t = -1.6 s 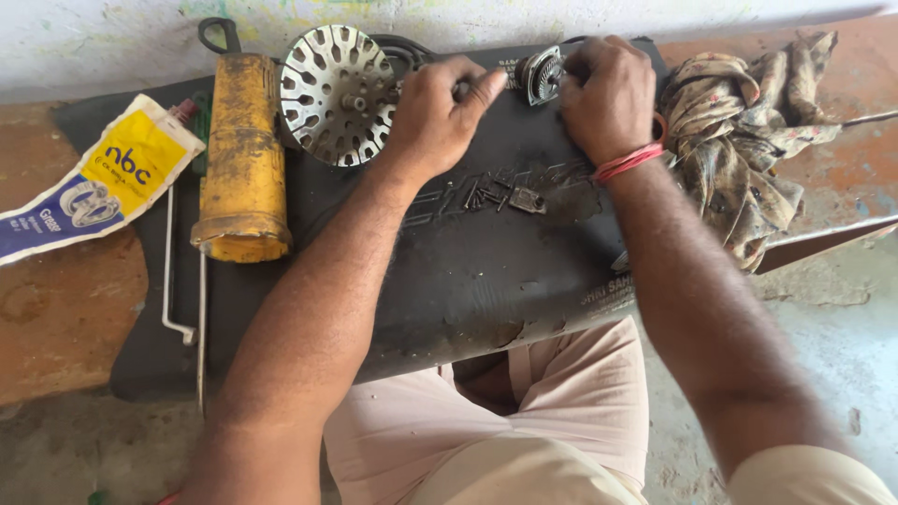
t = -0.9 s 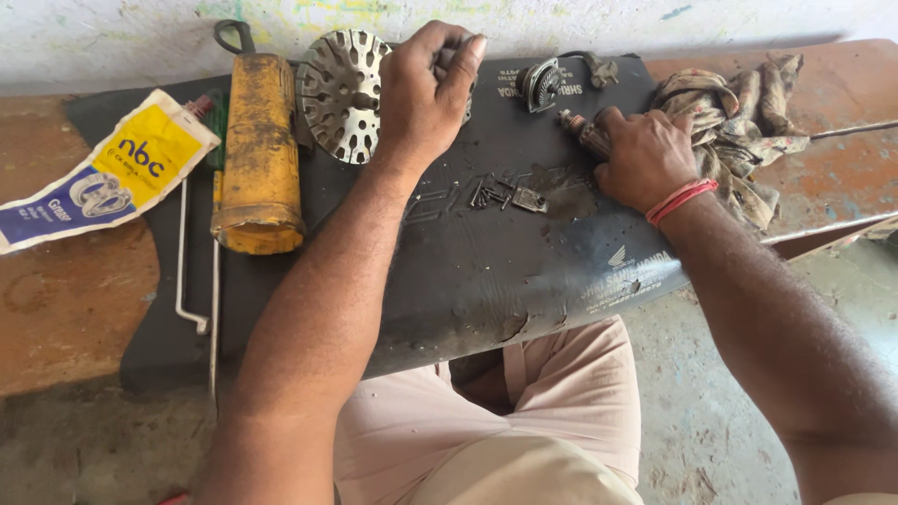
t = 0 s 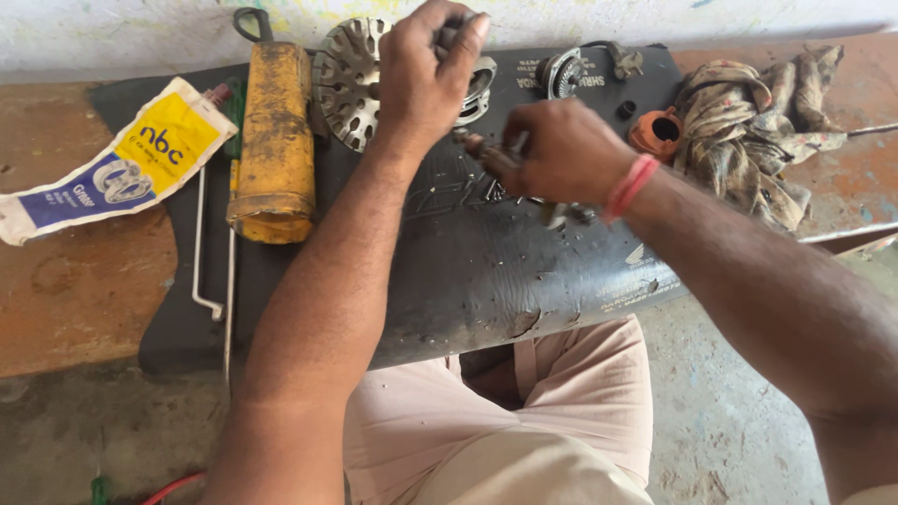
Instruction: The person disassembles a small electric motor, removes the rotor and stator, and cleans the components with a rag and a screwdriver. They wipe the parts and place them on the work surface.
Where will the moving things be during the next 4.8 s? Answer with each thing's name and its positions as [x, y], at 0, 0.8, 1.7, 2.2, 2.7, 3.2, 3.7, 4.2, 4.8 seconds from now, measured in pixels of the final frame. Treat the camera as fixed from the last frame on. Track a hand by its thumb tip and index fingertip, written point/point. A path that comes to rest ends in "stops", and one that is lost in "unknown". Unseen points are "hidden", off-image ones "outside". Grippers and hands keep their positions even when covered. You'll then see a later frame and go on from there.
motor rotor with fan and pinion: [512, 171] [483, 176] [493, 178] [493, 178] [493, 178] [491, 179] [492, 178] [509, 143] [528, 127]
greasy beige rag: [751, 136] [751, 136] [746, 152] [729, 166] [728, 167] [735, 145] [748, 171] [731, 173] [726, 158]
left hand: [484, 22]/[476, 35] [486, 25]/[477, 32] [484, 63]/[482, 44] [486, 67]/[480, 62] [492, 73]/[483, 68] [511, 162]/[505, 129] [487, 195]/[506, 144] [513, 156]/[515, 126] [545, 132]/[555, 109]
right hand: [506, 174]/[518, 156] [506, 207]/[521, 167] [867, 79]/[866, 100] [786, 179]/[790, 165] [761, 100]/[775, 92] [837, 69]/[823, 84] [664, 105]/[657, 118] [562, 147]/[559, 133] [583, 130]/[590, 128]

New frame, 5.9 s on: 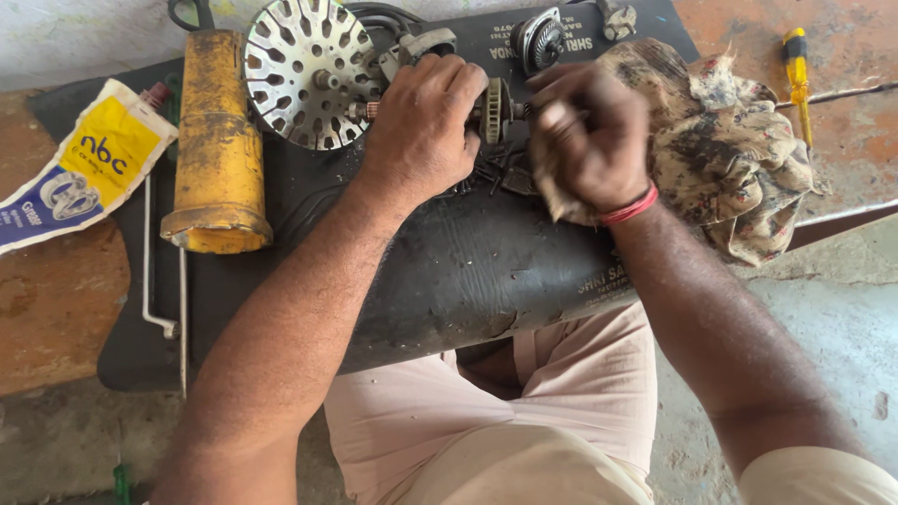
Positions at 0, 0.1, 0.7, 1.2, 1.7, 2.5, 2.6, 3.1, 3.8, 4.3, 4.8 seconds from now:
motor rotor with fan and pinion: [456, 112] [456, 114] [458, 133] [464, 133] [451, 125] [448, 109] [452, 113] [446, 116] [448, 120] [450, 112] [458, 119]
left hand: [468, 127]/[477, 89] [470, 128]/[475, 92] [456, 160]/[468, 91] [454, 124]/[473, 91] [452, 140]/[459, 95] [447, 99]/[455, 76] [448, 105]/[457, 81] [447, 123]/[464, 92] [449, 122]/[465, 102] [450, 113]/[467, 81] [474, 140]/[471, 94]
right hand: [558, 104]/[562, 100] [522, 130]/[527, 117] [524, 142]/[525, 131] [526, 118]/[534, 118] [517, 132]/[516, 124] [560, 87]/[566, 78] [539, 100]/[554, 90] [531, 124]/[542, 129] [542, 114]/[544, 116] [553, 109]/[556, 96] [528, 112]/[546, 115]

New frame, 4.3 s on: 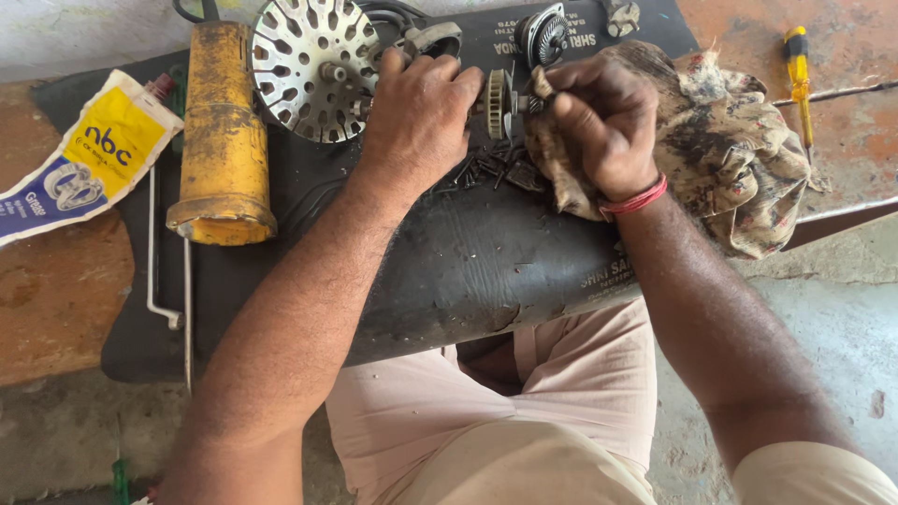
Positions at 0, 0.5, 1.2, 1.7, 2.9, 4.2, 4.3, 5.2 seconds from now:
left hand: [457, 106]/[474, 74] [480, 134]/[478, 87] [478, 144]/[475, 81] [472, 126]/[482, 92] [469, 123]/[490, 94] [470, 123]/[494, 95] [471, 123]/[494, 97] [470, 133]/[484, 89]
right hand: [559, 102]/[563, 89] [535, 106]/[552, 109] [593, 66]/[609, 69] [533, 108]/[545, 111] [531, 134]/[540, 129] [530, 148]/[533, 125] [529, 148]/[533, 129] [552, 111]/[552, 100]

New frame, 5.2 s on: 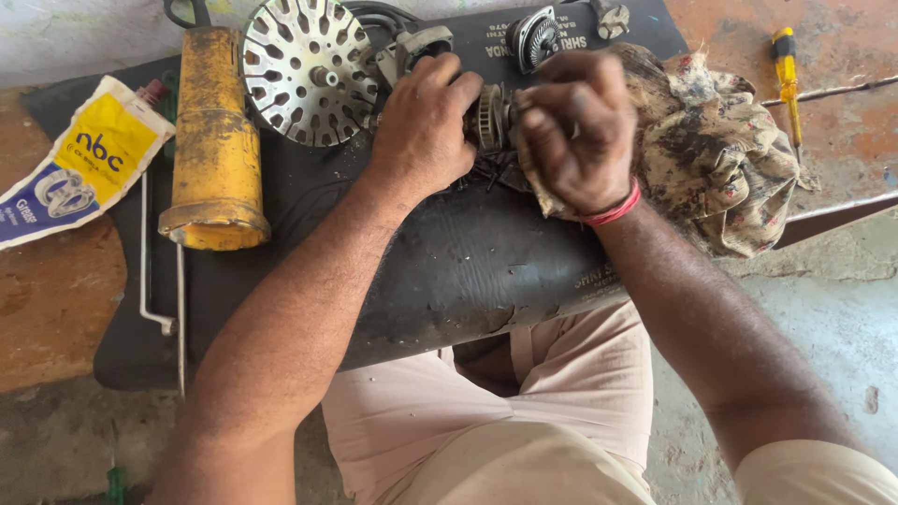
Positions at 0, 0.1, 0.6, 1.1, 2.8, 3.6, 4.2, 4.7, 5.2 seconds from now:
motor rotor with fan and pinion: [457, 119] [453, 120] [458, 123] [461, 127] [435, 127] [434, 127] [430, 126] stops
greasy beige rag: [702, 149] [696, 150] [689, 148] [700, 151] [703, 154] [780, 93] [768, 86] [720, 87] [696, 82]
left hand: [460, 134]/[473, 89] [456, 130]/[471, 90] [464, 132]/[482, 97] [467, 141]/[481, 97] [446, 146]/[446, 103] [449, 143]/[446, 93] [442, 145]/[441, 99] [442, 144]/[438, 103] [436, 148]/[450, 69]
right hand: [541, 110]/[541, 99] [515, 135]/[520, 106] [521, 140]/[524, 122] [566, 72]/[564, 81] [592, 67]/[592, 70] outside [823, 96]/[866, 78] [821, 8]/outside [782, 109]/[812, 107]

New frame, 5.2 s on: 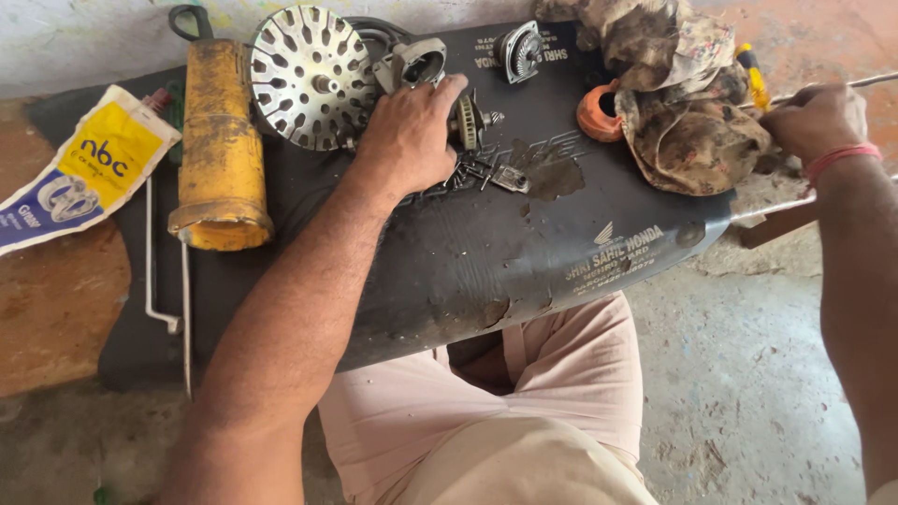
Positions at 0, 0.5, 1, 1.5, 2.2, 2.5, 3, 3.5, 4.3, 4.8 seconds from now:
yellow-handled screwdriver: [755, 81] [665, 46] [578, 12] [630, 34] [597, 47] [608, 43] [604, 46] [590, 51] [601, 30] [607, 25]
left hand: [441, 149]/[456, 75] [481, 161]/[467, 83] [483, 150]/[461, 80] stops
right hand: [760, 115]/[787, 114] outside [530, 22]/[540, 16] [545, 38]/[561, 28] [509, 65]/[521, 65] [523, 58]/[537, 58] [515, 63]/[532, 60] [490, 90]/[505, 94] [499, 75]/[508, 86] [505, 64]/[514, 76]

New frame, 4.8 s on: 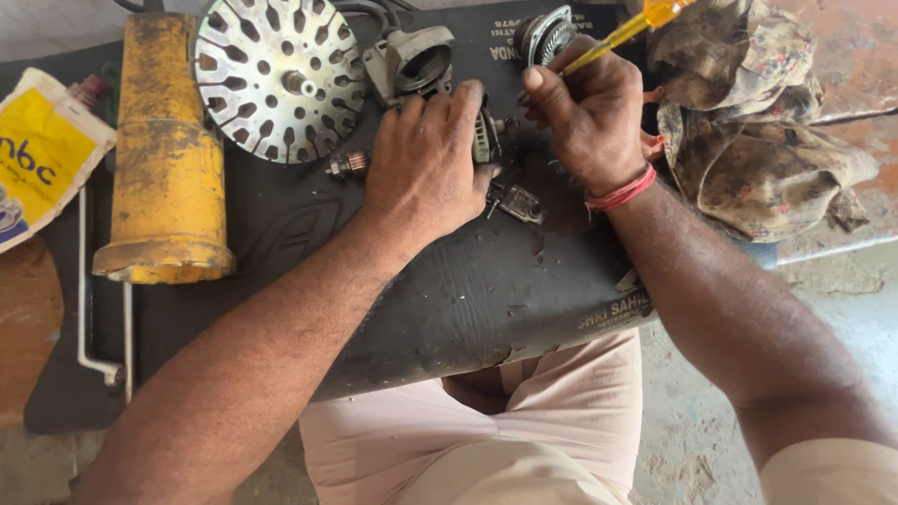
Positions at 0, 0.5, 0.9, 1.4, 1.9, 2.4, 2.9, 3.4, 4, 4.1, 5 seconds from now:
yellow-handled screwdriver: [654, 14] [632, 16] [636, 10] [648, 13] [638, 15] [660, 12] [635, 12] [643, 11] [640, 14] [639, 16] [651, 9]
left hand: [489, 170]/[473, 85] [492, 172]/[473, 84] [467, 176]/[456, 83] [449, 157]/[458, 95] [445, 155]/[455, 92] [450, 154]/[456, 98] [452, 148]/[456, 92] [443, 160]/[450, 124] [443, 161]/[453, 107] [439, 161]/[452, 106] [450, 177]/[450, 106]
right hand: [529, 74]/[539, 86] [517, 88]/[533, 99] [527, 81]/[535, 94] [531, 81]/[535, 93] [520, 92]/[530, 107] [532, 79]/[541, 92] [528, 81]/[539, 94] [529, 86]/[536, 101] [525, 94]/[530, 103] [520, 94]/[529, 104] [530, 87]/[539, 97]

